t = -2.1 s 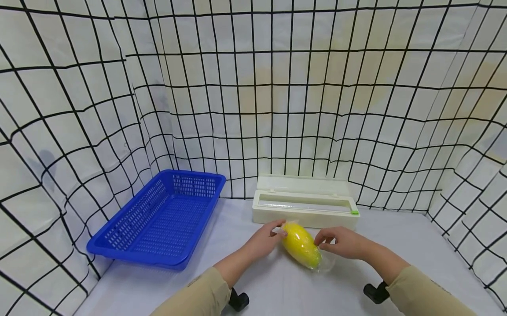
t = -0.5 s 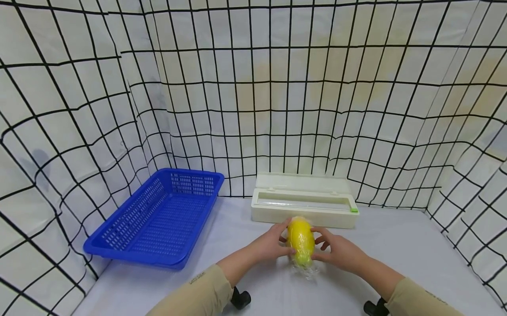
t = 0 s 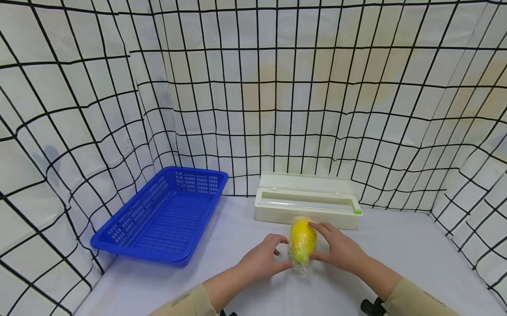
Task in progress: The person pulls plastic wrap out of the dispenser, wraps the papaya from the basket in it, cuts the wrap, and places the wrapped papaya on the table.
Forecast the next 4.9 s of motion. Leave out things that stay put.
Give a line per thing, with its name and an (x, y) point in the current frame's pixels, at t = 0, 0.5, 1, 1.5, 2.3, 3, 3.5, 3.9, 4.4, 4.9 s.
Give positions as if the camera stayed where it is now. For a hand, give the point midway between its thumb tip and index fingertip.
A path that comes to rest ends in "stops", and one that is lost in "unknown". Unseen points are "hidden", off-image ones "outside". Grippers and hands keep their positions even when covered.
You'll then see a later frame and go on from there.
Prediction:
left hand: (281, 252) (277, 264) (269, 266) (269, 254) (281, 258) (284, 256) (286, 258) (288, 263) (288, 255) (291, 254)
right hand: (298, 240) (294, 239) (295, 238) (294, 239) (303, 273) (301, 278) (306, 266) (300, 265) (298, 260) (297, 256)

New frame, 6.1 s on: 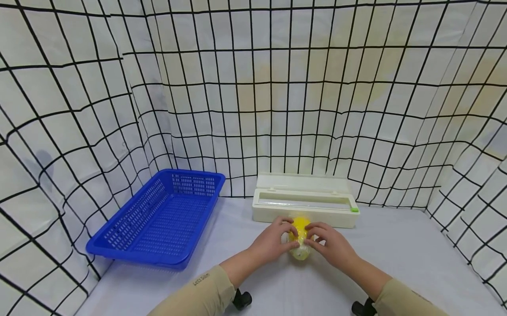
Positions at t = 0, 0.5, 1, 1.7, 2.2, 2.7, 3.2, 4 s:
left hand: (289, 240) (288, 236) (288, 234) (287, 234) (285, 233) (268, 223) (276, 231) (278, 233)
right hand: (294, 241) (293, 236) (293, 234) (291, 235) (296, 239) (301, 240) (305, 233) (305, 236)

